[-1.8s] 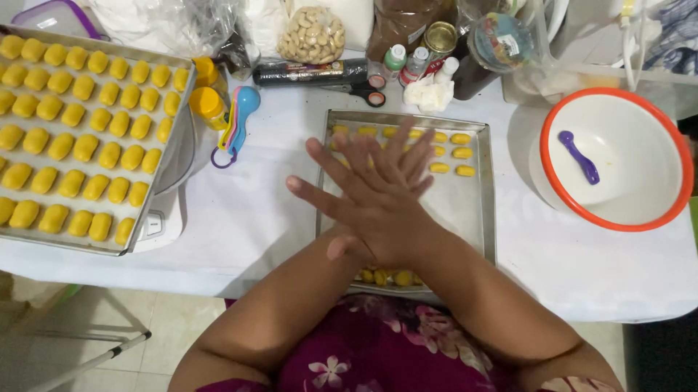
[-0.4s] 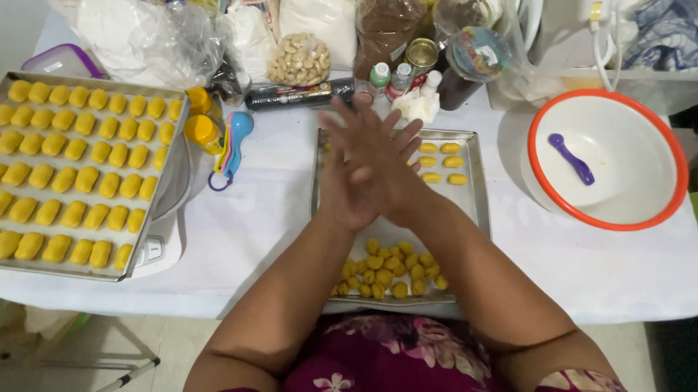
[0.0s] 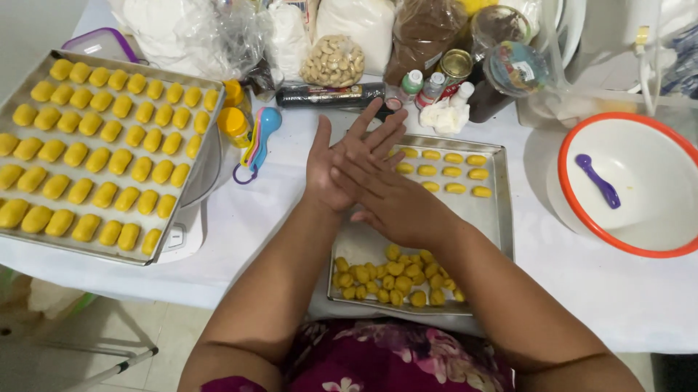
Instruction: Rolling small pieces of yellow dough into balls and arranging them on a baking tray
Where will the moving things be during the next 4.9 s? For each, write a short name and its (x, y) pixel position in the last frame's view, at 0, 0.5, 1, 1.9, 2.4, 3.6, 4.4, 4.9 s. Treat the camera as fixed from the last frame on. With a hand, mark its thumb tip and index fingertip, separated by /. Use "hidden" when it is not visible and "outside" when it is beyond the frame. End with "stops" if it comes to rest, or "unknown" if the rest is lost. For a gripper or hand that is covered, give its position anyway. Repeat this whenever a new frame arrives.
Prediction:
left hand: (320, 114)/(379, 99) (313, 121)/(370, 106) (315, 119)/(369, 104) (272, 117)/(316, 88) (279, 116)/(324, 91) (303, 114)/(351, 97) (378, 149)/(411, 134) (346, 134)/(415, 124)
right hand: (345, 219)/(333, 176) (339, 222)/(331, 179) (345, 219)/(335, 172) (363, 195)/(351, 185) (371, 180)/(359, 171) (362, 250)/(357, 251) (318, 202)/(303, 160) (367, 181)/(370, 111)

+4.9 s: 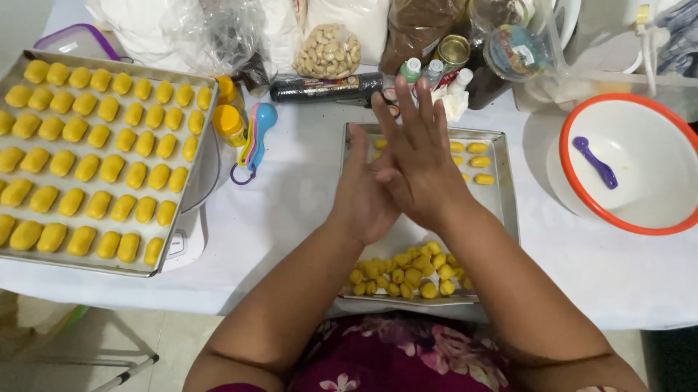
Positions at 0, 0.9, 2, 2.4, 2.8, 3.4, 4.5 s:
yellow dough piece: hidden hidden hidden hidden (379, 198) (396, 171) (386, 191)
left hand: (351, 126)/(420, 112) (383, 138)/(416, 101) (345, 133)/(411, 123) (342, 134)/(406, 119) (336, 137)/(396, 118) (251, 134)/(286, 97) (361, 192)/(361, 181)
right hand: (379, 174)/(378, 100) (386, 185)/(376, 105) (388, 230)/(381, 184) (380, 252)/(365, 208) (417, 216)/(405, 162) (396, 181)/(395, 161) (403, 207)/(397, 204)

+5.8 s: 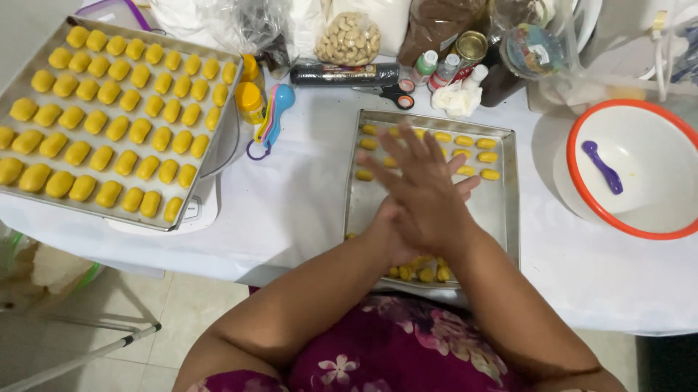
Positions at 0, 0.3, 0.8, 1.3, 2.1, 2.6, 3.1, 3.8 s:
yellow dough piece: hidden hidden hidden hidden hidden hidden (392, 175) (438, 163)
left hand: (410, 162)/(468, 159) (372, 170)/(390, 112) (375, 119)/(442, 111) (368, 219)/(357, 148) (360, 114)/(428, 100) (360, 112)/(428, 100) (360, 114)/(421, 99) (309, 106)/(341, 80)
right hand: (383, 217)/(359, 155) (408, 184)/(400, 112) (411, 175)/(410, 103) (412, 161)/(406, 88) (386, 250)/(372, 189) (386, 239)/(378, 191) (403, 225)/(396, 170) (432, 176)/(439, 153)

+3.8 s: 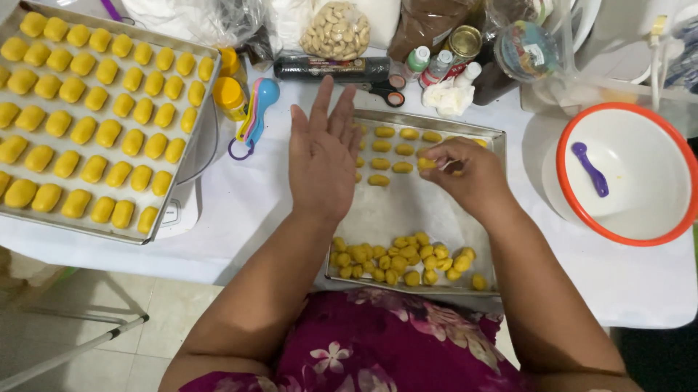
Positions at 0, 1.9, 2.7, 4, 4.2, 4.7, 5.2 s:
left hand: (291, 107)/(326, 77) (390, 154)/(443, 140) (365, 158)/(406, 128) (350, 120)/(420, 105) (352, 116)/(423, 106) stops
right hand: (420, 176)/(428, 154) (384, 199)/(364, 138) (393, 181)/(395, 106) (406, 243)/(389, 163) (389, 238)/(382, 179) (391, 231)/(389, 178) (422, 197)/(417, 145)

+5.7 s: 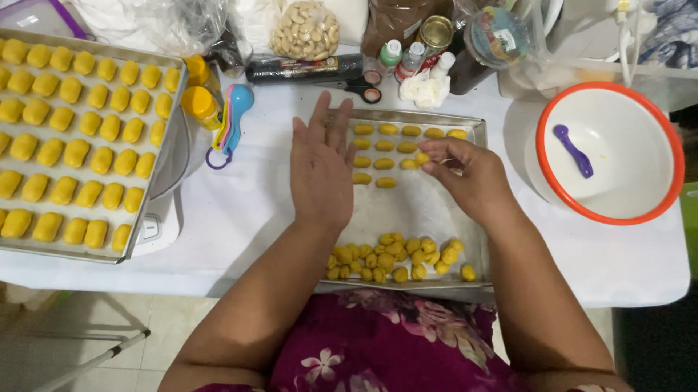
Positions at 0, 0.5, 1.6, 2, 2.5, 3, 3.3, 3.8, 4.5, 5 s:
yellow dough piece: (422, 159) (410, 180) hidden hidden hidden hidden hidden hidden (410, 183) (410, 183)
left hand: (295, 121)/(324, 93) (273, 118)/(305, 89) (371, 132)/(423, 119) (376, 144)/(434, 134) (335, 153)/(371, 118) (345, 194)/(345, 128) (359, 206)/(360, 142) (371, 148)/(416, 112) (326, 111)/(392, 93) (332, 111)/(398, 94)
right hand: (417, 172)/(413, 150) (417, 183)/(408, 175) (407, 193)/(395, 180) (367, 193)/(338, 128) (365, 190)/(352, 112) (374, 164)/(364, 86) (361, 193)/(342, 116) (389, 163)/(362, 94) (361, 232)/(351, 189) (367, 231)/(357, 190)

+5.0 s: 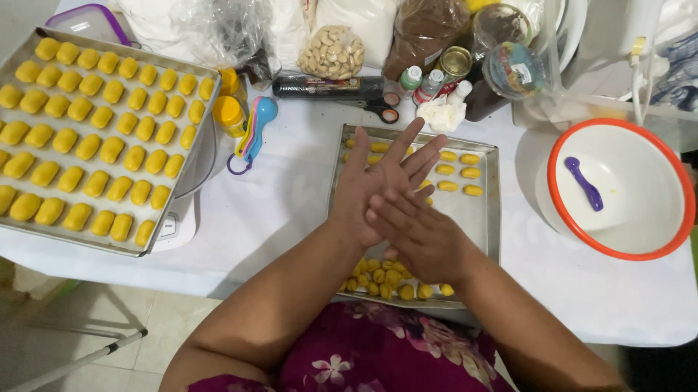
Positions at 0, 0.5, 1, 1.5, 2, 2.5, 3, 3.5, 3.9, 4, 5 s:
yellow dough piece: hidden hidden (389, 203) (467, 192) (448, 206) (448, 206) hidden hidden hidden hidden hidden
yellow dough piece: hidden hidden hidden (455, 275) (455, 275) (457, 237) hidden hidden hidden hidden hidden
left hand: (357, 129)/(420, 118) (363, 130)/(420, 121) (355, 140)/(406, 118) (308, 132)/(347, 102) (304, 132)/(342, 104) (352, 143)/(389, 124) (392, 156)/(448, 149) (384, 158)/(420, 136) (400, 174)/(445, 163) (374, 151)/(434, 144) (390, 159)/(438, 146)
right hand: (380, 246)/(374, 206) (388, 237)/(382, 197) (391, 214)/(388, 177) (461, 197)/(459, 182) (456, 223)/(448, 217) (458, 247)/(457, 232) (392, 231)/(371, 174) (373, 248)/(352, 171) (399, 204)/(390, 133) (396, 206)/(389, 134) (385, 198)/(380, 129)

